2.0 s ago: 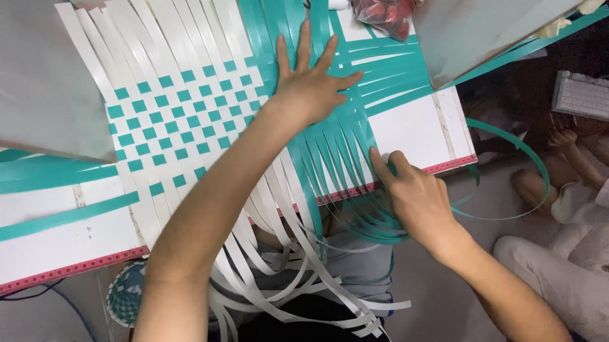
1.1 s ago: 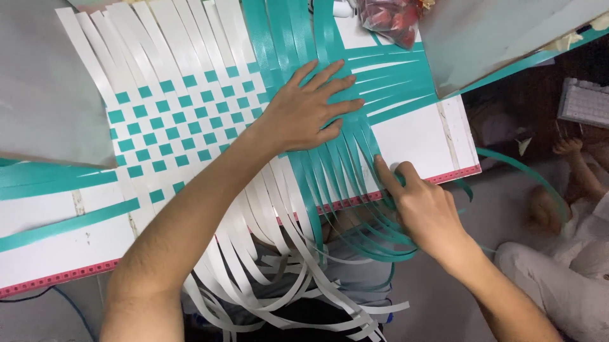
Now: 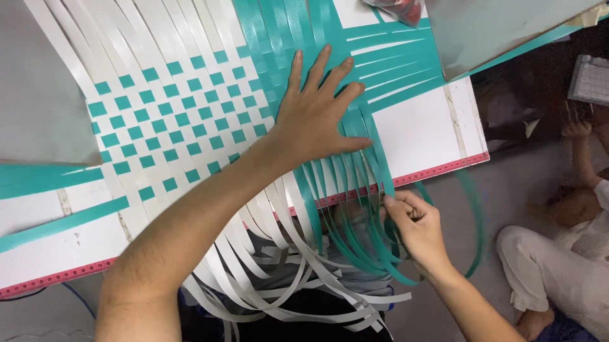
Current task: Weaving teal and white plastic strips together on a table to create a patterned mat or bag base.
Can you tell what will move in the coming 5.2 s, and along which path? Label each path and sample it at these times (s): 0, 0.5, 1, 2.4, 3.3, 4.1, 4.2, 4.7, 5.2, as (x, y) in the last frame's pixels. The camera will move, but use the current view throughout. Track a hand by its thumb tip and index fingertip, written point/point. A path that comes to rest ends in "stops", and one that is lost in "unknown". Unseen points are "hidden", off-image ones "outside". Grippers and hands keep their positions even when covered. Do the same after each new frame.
teal plastic strip: (388, 188) (380, 191) (389, 194) hidden hidden hidden hidden hidden (404, 169)
teal plastic strip: hidden hidden hidden (413, 149) (413, 149) (429, 167) (443, 170) (496, 213) (561, 177)
left hand: (372, 147)/(360, 91) (382, 132)/(359, 91) (374, 124)/(357, 90) (346, 122)/(351, 98) unknown
right hand: (389, 197)/(383, 213) (387, 201)/(381, 227) (394, 202)/(391, 226) (447, 180)/(437, 180) (362, 187)/(361, 185) (407, 178)/(418, 175) (425, 181)/(433, 175) (527, 211)/(522, 192) (588, 204)/(582, 186)

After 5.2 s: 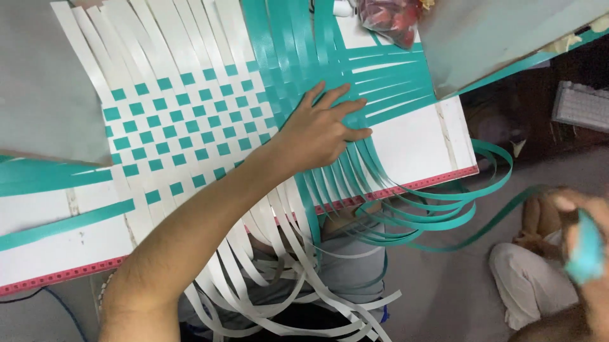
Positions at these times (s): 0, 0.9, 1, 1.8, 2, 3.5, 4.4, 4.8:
teal plastic strip: (540, 191) (476, 206) (474, 209) (461, 223) (461, 230) (458, 222) (453, 222) (446, 222)
left hand: (345, 140)/(369, 136) (348, 147)/(373, 129) (353, 142)/(373, 110) (345, 142)/(370, 107) (349, 146)/(370, 107) (343, 137)/(372, 107) (364, 134)/(375, 104) (362, 132)/(378, 102)
right hand: (564, 214)/(558, 197) (418, 137)/(414, 169) (410, 145)/(405, 163) (406, 153)/(399, 152) (407, 153)/(398, 146) (402, 133)/(396, 144) (408, 128)/(399, 143) (410, 120)/(401, 135)

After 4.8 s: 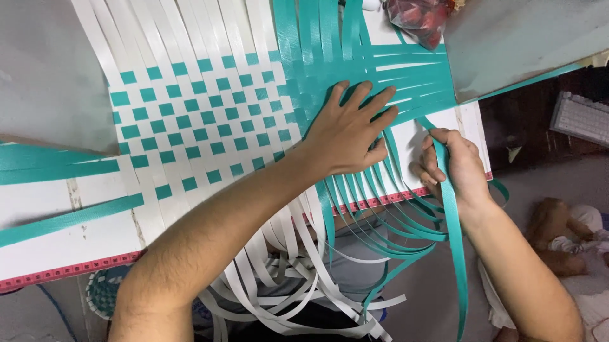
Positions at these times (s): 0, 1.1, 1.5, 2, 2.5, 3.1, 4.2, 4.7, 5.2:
teal plastic strip: (455, 231) (466, 225) (464, 230) (470, 222) (467, 229) (483, 227) (482, 220) (485, 223) (473, 222)
left hand: (381, 138)/(399, 108) (376, 140)/(400, 108) (378, 134)/(399, 100) (381, 133)/(395, 99) (365, 117)/(382, 98) (368, 111)/(379, 87) (360, 86)/(373, 82) (395, 84)/(396, 77) (365, 90)/(387, 90)
right hand: (432, 129)/(422, 144) (417, 120)/(409, 134) (405, 123)/(399, 140) (438, 124)/(435, 134) (402, 109)/(394, 87) (406, 113)/(392, 92) (412, 108)/(387, 96) (409, 112)/(400, 110) (411, 107)/(387, 88)

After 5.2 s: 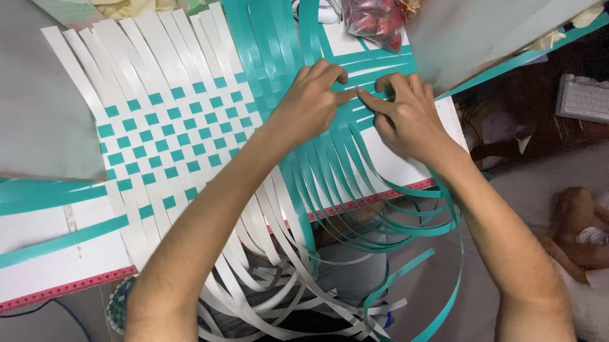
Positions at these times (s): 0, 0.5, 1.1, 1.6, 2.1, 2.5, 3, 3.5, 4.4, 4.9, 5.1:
teal plastic strip: (455, 215) (444, 215) (439, 208) (459, 186) (433, 199) (406, 201) (407, 200) (410, 198) (400, 197) stops
left hand: (337, 96)/(358, 94) (333, 97)/(352, 90) (336, 101)/(349, 92) (337, 101)/(352, 92) (335, 102)/(354, 96) (332, 104)/(353, 97) (331, 104)/(352, 94) (351, 110)/(353, 92) (353, 109)/(359, 81) (349, 103)/(350, 77) (351, 105)/(347, 75)
right hand: (383, 107)/(356, 92) (377, 104)/(367, 82) (366, 69)/(372, 69) (389, 66)/(398, 86) (371, 77)/(381, 87) (371, 78)/(387, 79) (381, 82)/(381, 88) (385, 83)/(380, 87) (389, 89)/(388, 72) (374, 98)/(371, 85) (375, 96)/(367, 89)

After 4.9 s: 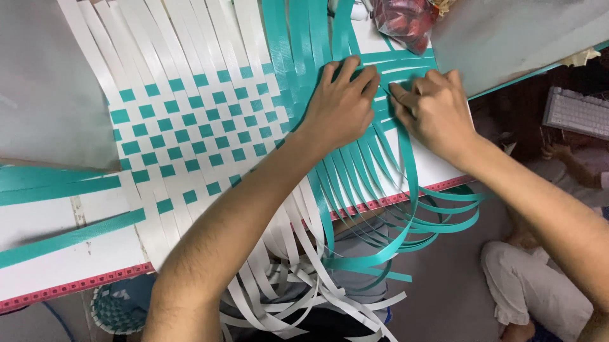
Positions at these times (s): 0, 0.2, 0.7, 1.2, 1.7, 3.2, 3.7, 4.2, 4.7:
teal plastic strip: (414, 198) (412, 198) (403, 201) (422, 199) (444, 192) (438, 186) (444, 186) (444, 188) (456, 185)
left hand: (369, 102)/(374, 76) (370, 103)/(371, 73) (363, 99)/(373, 76) (364, 93)/(366, 62) (364, 92)/(365, 58) (354, 82)/(376, 58) (355, 84)/(365, 67) stops
right hand: (394, 98)/(392, 85) (395, 97)/(390, 89) (396, 86)/(397, 94) (380, 80)/(382, 67) (410, 83)/(411, 90) outside/(397, 10) (405, 52)/(388, 41) (391, 69)/(386, 63) (367, 54)/(385, 52)

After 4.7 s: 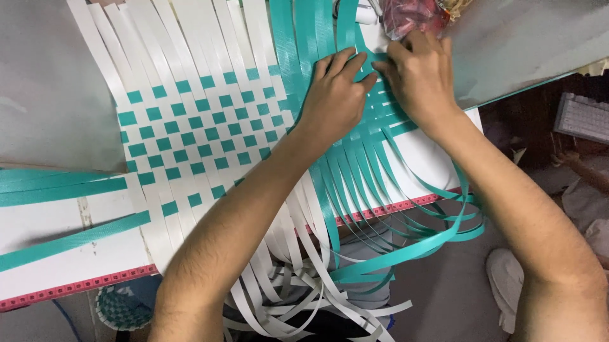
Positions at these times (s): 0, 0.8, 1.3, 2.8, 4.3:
teal plastic strip: (464, 195) (475, 195) (463, 193) (473, 227) (448, 226)
left hand: (360, 88)/(372, 77) (355, 90)/(372, 77) (353, 91)/(371, 77) (350, 89)/(363, 69) (359, 133)/(384, 132)
right hand: (377, 60)/(395, 58) (393, 61)/(383, 55) (389, 55)/(400, 59) (414, 167)/(419, 180) (403, 169)/(413, 145)

